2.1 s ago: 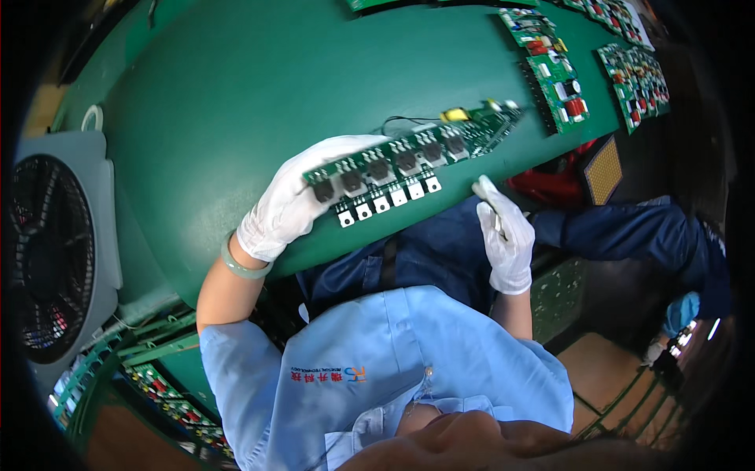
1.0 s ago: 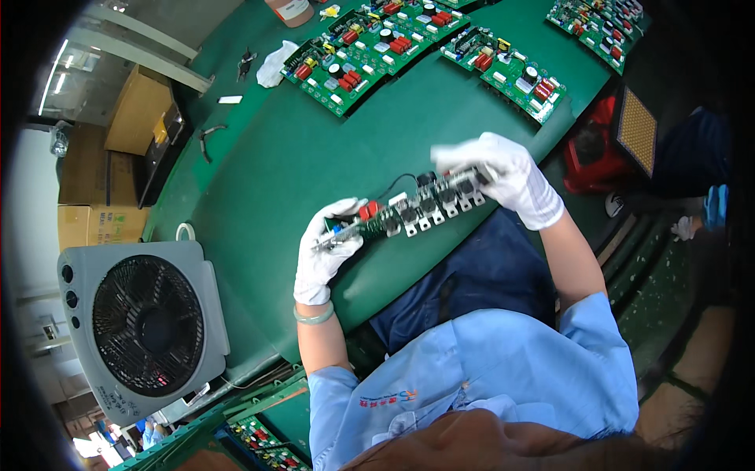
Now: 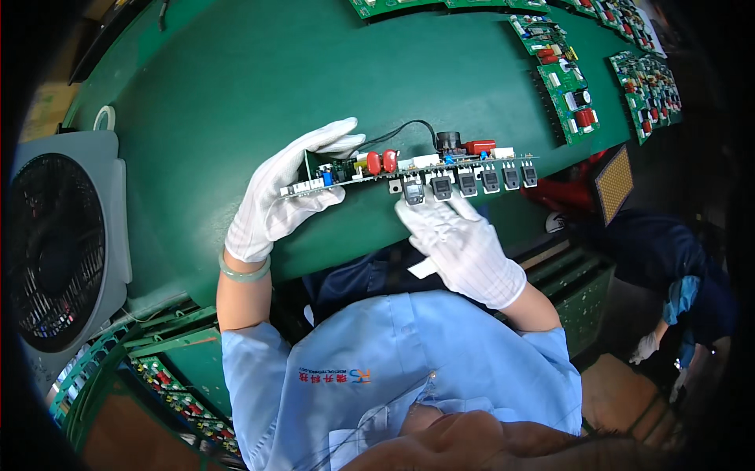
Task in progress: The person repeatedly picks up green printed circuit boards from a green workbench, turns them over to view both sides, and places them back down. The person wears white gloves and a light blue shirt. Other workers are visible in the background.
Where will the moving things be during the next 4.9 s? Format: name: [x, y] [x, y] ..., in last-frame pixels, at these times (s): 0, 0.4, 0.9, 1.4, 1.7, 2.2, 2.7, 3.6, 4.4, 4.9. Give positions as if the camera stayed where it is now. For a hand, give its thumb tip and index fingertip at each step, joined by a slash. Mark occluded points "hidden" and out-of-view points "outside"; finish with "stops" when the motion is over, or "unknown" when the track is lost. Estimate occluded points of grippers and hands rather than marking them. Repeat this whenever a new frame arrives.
green circuit board with two rows of transistors: [410, 173] [411, 169] [410, 156] [419, 178] [421, 183] [419, 176] [357, 147] [363, 158] [377, 193] [372, 196]
small flat metal blade tool: [422, 268] [432, 251] [461, 240] [501, 201] [479, 210] [516, 178] [499, 134] [507, 144] [477, 182] [473, 179]
left hand: [345, 198]/[342, 127] [347, 190]/[335, 114] [345, 177]/[337, 115] [354, 212]/[345, 184] [354, 219]/[350, 189] [356, 211]/[343, 182] [270, 144]/[275, 112] [242, 136]/[273, 115] [293, 151]/[312, 147] [285, 157]/[306, 144]
right hand: [417, 252]/[406, 207] [439, 234]/[429, 196] [468, 220]/[459, 185] [494, 214]/[516, 182] [487, 216]/[481, 202] [517, 170]/[520, 159] [469, 152]/[462, 143] [470, 164]/[461, 152] [473, 202]/[488, 186] [475, 192]/[486, 181]

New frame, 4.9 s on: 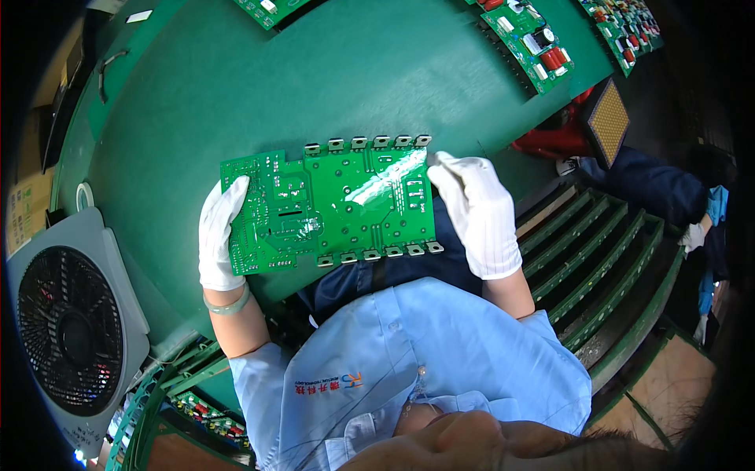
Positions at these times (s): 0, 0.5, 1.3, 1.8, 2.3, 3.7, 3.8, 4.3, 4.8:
green circuit board with two rows of transistors: [330, 207] [331, 205] [323, 218] [325, 219] [321, 220] [321, 218] [322, 217] [326, 208] [321, 211]
small flat metal blade tool: [434, 161] [418, 189] [417, 169] [421, 164] [472, 182] [388, 166] [389, 163] [388, 168] [438, 193]
left hand: [234, 196]/[252, 175] [236, 191]/[257, 172] [235, 208]/[250, 180] [234, 214]/[251, 186] [232, 211]/[248, 182] [243, 197]/[254, 177] stops
right hand: [440, 175]/[450, 160] [401, 208]/[399, 159] [419, 192]/[436, 174] [422, 184]/[437, 169] [464, 188]/[471, 156] [401, 184]/[405, 162] [403, 182]/[406, 162] [402, 187]/[405, 168] [422, 204]/[430, 174]

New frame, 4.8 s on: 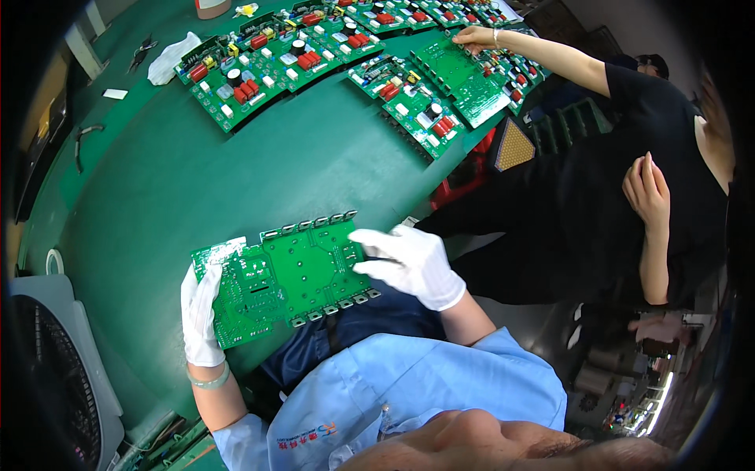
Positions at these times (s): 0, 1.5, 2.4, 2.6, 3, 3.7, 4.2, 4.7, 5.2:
green circuit board with two rows of transistors: [281, 278] [286, 278] [269, 262] [269, 262] [270, 259] [271, 261] stops
small flat metal blade tool: [372, 251] hidden [388, 205] [390, 204] [387, 197] stops
left hand: [215, 263]/[231, 248] [220, 261]/[229, 251] [189, 259]/[197, 243] [190, 260]/[198, 244] [186, 264]/[201, 242] [163, 268]/[196, 249] [174, 284]/[196, 259] stops
right hand: [361, 263]/[362, 237] [374, 244]/[370, 219] [358, 223]/[343, 203] [359, 224]/[346, 209] [362, 210]/[346, 193] [361, 214]/[349, 206] [365, 216]/[351, 205] stops

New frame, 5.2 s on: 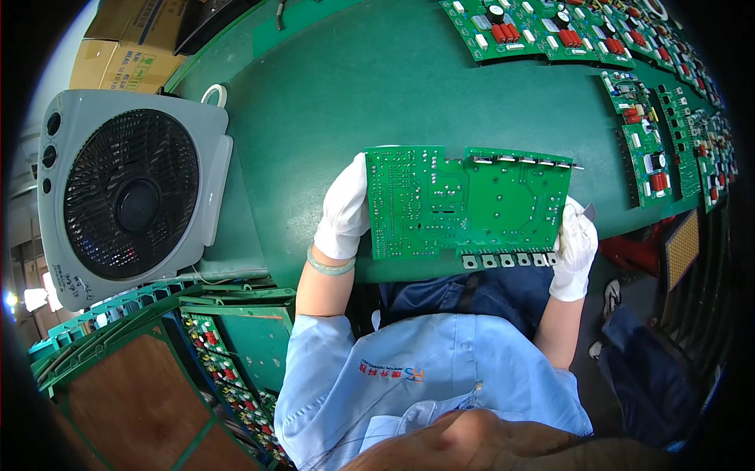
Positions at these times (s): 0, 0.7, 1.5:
left hand: [362, 168]/[395, 153] [365, 160]/[397, 148] [380, 157]/[417, 137]

